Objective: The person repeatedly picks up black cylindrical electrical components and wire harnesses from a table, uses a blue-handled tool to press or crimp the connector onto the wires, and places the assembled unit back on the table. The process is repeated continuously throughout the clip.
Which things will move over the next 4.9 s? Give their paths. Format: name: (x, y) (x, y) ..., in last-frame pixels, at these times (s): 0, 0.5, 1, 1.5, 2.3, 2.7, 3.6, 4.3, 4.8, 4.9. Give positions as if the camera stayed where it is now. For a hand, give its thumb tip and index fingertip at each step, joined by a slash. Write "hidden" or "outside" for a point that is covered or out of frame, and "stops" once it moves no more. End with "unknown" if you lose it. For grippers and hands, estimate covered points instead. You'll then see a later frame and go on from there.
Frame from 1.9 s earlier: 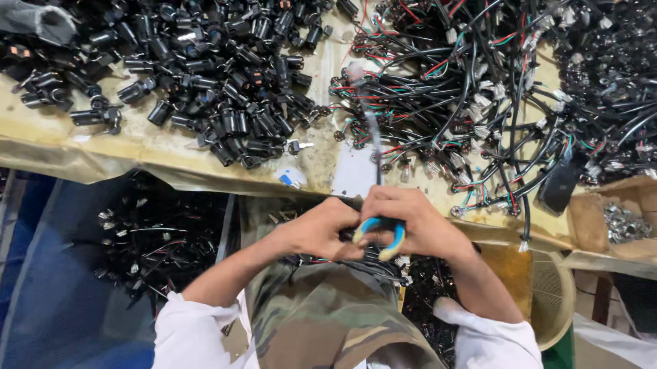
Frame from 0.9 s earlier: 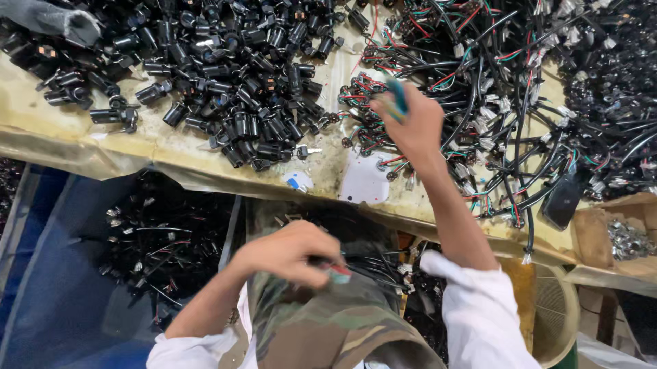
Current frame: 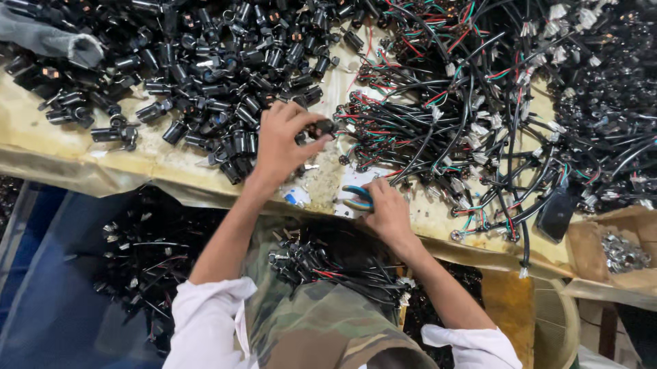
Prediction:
blue-handled pliers: (359, 199) (451, 233) (380, 233) (452, 258) (355, 146) (354, 194) (449, 250) (439, 255) (381, 139) (373, 139)
black cylindrical key switch: (320, 128) (349, 210) (349, 235) (371, 290) (305, 263) hidden hidden hidden hidden hidden
black wire harness: (416, 159) (434, 156) (382, 183) (395, 225) (354, 271) hidden hidden hidden hidden hidden
black cylindrical key switch: (311, 94) (311, 94) (311, 94) (311, 94) (311, 94) (302, 78) (331, 223) (367, 282) (311, 274) (305, 266)
black wire harness: hidden hidden hidden hidden hidden (410, 162) (413, 183) (391, 223) (364, 282) (363, 278)
left hand: (327, 142)/(319, 123) (360, 226)/(370, 211) (362, 246)/(356, 234) (381, 306)/(367, 288) (316, 271)/(327, 246) (323, 88)/(320, 79) (357, 243)/(359, 227) (384, 300)/(369, 286) (326, 297)/(336, 285) (322, 281)/(335, 261)
right hand: (369, 211)/(369, 190) (394, 223)/(410, 213) (354, 225)/(366, 222) (488, 269)/(430, 282) (351, 146)/(353, 132) (352, 204)/(358, 188) (387, 231)/(391, 224) (470, 264)/(426, 271) (363, 148)/(374, 131) (366, 140)/(368, 131)

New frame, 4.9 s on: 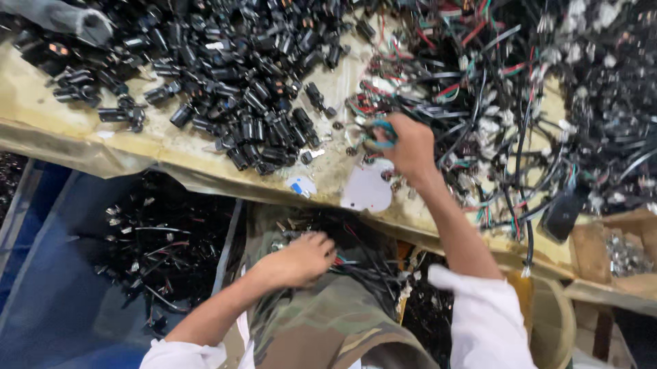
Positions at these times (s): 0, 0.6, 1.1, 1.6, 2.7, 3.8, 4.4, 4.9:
blue-handled pliers: (381, 134) (413, 175) (362, 194) (359, 196) (365, 174) (364, 177) (359, 195) (358, 197)
black cylindrical key switch: (314, 95) (315, 95) (338, 161) (340, 209) (614, 271) hidden hidden hidden
black wire harness: hidden (402, 156) (409, 165) (408, 164) (420, 159) (423, 160) (408, 163) (407, 166)
black cylindrical key switch: hidden hidden hidden hidden hidden (366, 52) (334, 172) (330, 168)
left hand: (323, 274)/(337, 255) (313, 102)/(316, 100) (357, 181)/(342, 156) (348, 227)/(348, 201) (598, 286)/(633, 270) (379, 63)/(370, 53) (339, 159)/(341, 169) (330, 160)/(340, 161)
right hand: (373, 135)/(376, 125) (405, 144)/(413, 147) (357, 201)/(363, 190) (364, 206)/(368, 187) (361, 170)/(373, 165) (363, 179)/(375, 169) (363, 197)/(362, 182) (363, 202)/(362, 185)

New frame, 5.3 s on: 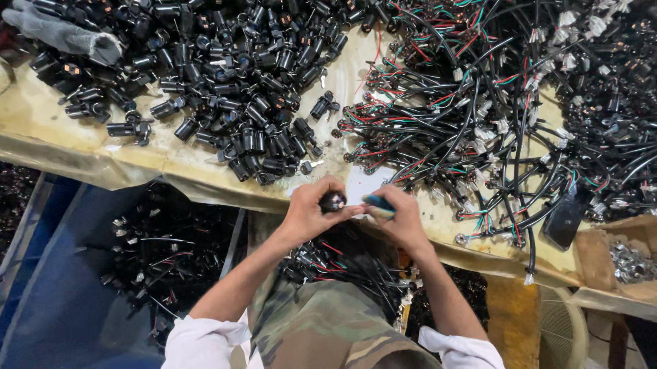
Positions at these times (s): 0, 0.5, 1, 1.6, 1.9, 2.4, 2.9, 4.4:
blue-handled pliers: (378, 206) (382, 253) (437, 264) (346, 127) (408, 113) (361, 192) (423, 233) (381, 254)
black wire harness: (409, 176) (362, 193) (370, 227) (365, 286) hidden hidden hidden hidden
black cylindrical key switch: (333, 202) (350, 257) (367, 291) (317, 270) hidden hidden hidden hidden
black cylindrical key switch: (321, 107) (321, 107) (321, 107) (321, 107) (321, 107) (322, 121) (345, 225) (355, 263)
black wire harness: hidden hidden hidden hidden (414, 134) (417, 165) (409, 169) (358, 206)
left hand: (356, 213)/(343, 196) (359, 275)/(363, 262) (378, 307)/(369, 293) (326, 285)/(339, 268) (333, 230)/(333, 225) (333, 134)/(320, 121) (357, 242)/(364, 223) (361, 281)/(355, 265)
right hand: (367, 209)/(371, 201) (369, 256)/(365, 242) (460, 286)/(417, 281) (357, 129)/(360, 122) (391, 117)/(395, 112) (362, 207)/(372, 187) (375, 226)/(388, 219) (359, 267)/(367, 250)

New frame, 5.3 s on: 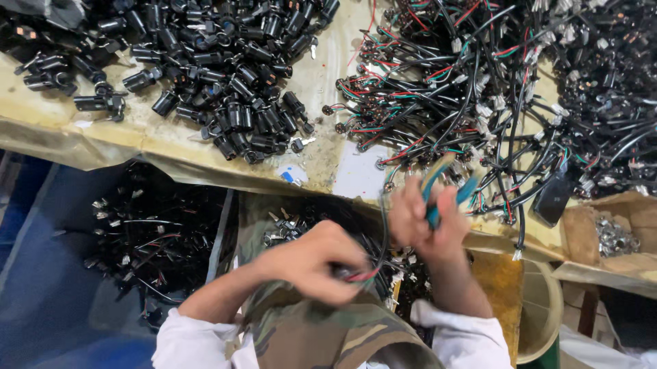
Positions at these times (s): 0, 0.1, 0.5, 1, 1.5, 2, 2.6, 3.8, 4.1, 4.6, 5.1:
blue-handled pliers: (443, 195) (422, 154) (370, 164) (355, 178) (412, 206) (405, 234) (375, 213) (381, 192) (377, 192) (374, 201) (377, 213)
black cylindrical key switch: (342, 272) (303, 274) hidden hidden hidden hidden hidden hidden hidden hidden hidden
black wire harness: (385, 228) (359, 305) hidden hidden hidden hidden hidden hidden hidden hidden hidden
black cylindrical key switch: (294, 104) (294, 104) (294, 104) (330, 129) (338, 169) (331, 181) (328, 183) (343, 201) (341, 196) (341, 203) (342, 211)
black wire harness: hidden hidden (396, 136) (397, 136) (411, 137) (417, 160) (412, 150) stops
left hand: (348, 291)/(353, 276) (314, 296)/(329, 290) (315, 160)/(305, 163) (335, 145)/(335, 123) (344, 181)/(344, 163) (314, 158)/(341, 173) (321, 168)/(336, 178) (350, 216)/(357, 184) (338, 210)/(348, 180) (333, 217)/(343, 187) (336, 222)/(342, 197)
right hand: (449, 197)/(422, 214) (384, 153)/(393, 157) (355, 169)/(360, 158) (359, 188)/(360, 173) (381, 204)/(397, 198) (368, 219)/(381, 214) (349, 214)/(362, 209) (353, 202)/(363, 193) (353, 200)/(363, 194) (354, 207)/(360, 194) (356, 215)/(364, 205)

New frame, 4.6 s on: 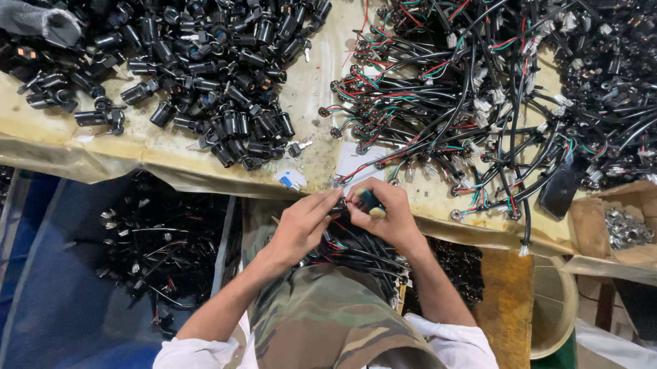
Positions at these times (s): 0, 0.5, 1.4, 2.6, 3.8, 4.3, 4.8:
blue-handled pliers: (371, 204) (373, 216) (374, 176) (458, 259) (345, 187) (359, 191) (382, 228)
black cylindrical key switch: (337, 207) (337, 216) (318, 186) (356, 257) hidden hidden hidden
black wire harness: (403, 153) (403, 153) (406, 154) (368, 196) hidden hidden hidden
black cylindrical key switch: hidden hidden hidden hidden (273, 144) (326, 170) (346, 232)
black wire harness: hidden hidden hidden hidden (402, 147) (403, 153) (369, 169)
left hand: (330, 220)/(339, 190) (333, 226)/(338, 201) (327, 197)/(322, 173) (370, 269)/(368, 251) (278, 155)/(270, 138) (331, 183)/(330, 161) (366, 254)/(366, 240)
right hand: (351, 210)/(356, 197) (352, 218)/(360, 208) (351, 184)/(363, 167) (475, 281)/(432, 261) (347, 189)/(354, 176) (347, 195)/(357, 187) (368, 243)/(369, 223)

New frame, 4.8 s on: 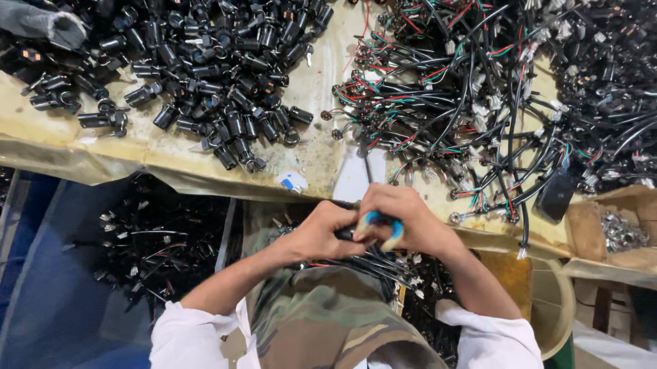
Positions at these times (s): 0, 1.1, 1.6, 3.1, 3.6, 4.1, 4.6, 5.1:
blue-handled pliers: (381, 228) (400, 149) (356, 179) (385, 210) (455, 237) (454, 244) (380, 120) (357, 182)
black cylindrical key switch: (346, 232) (317, 244) hidden hidden hidden hidden hidden hidden
black wire harness: (368, 169) (372, 264) hidden hidden hidden hidden hidden hidden
black cylindrical key switch: (301, 115) (301, 115) (302, 113) (349, 231) (358, 259) (368, 275) (320, 240) hidden
black wire harness: hidden hidden (408, 145) (372, 175) (380, 203) (388, 211) (375, 254) hidden
black wire harness: hidden hidden hidden hidden hidden hidden (409, 111) (397, 141)
left hand: (366, 253)/(365, 240) (329, 268)/(336, 255) (308, 120)/(308, 101) (361, 254)/(350, 242) (370, 267)/(370, 252) (385, 281)/(374, 270) (326, 265)/(341, 245) (314, 110)/(298, 104)
right hand: (368, 242)/(368, 222) (413, 150)/(409, 136) (355, 184)/(360, 164) (367, 238)/(371, 223) (480, 261)/(427, 243) (455, 247)/(425, 263) (375, 122)/(377, 110) (350, 186)/(355, 170)

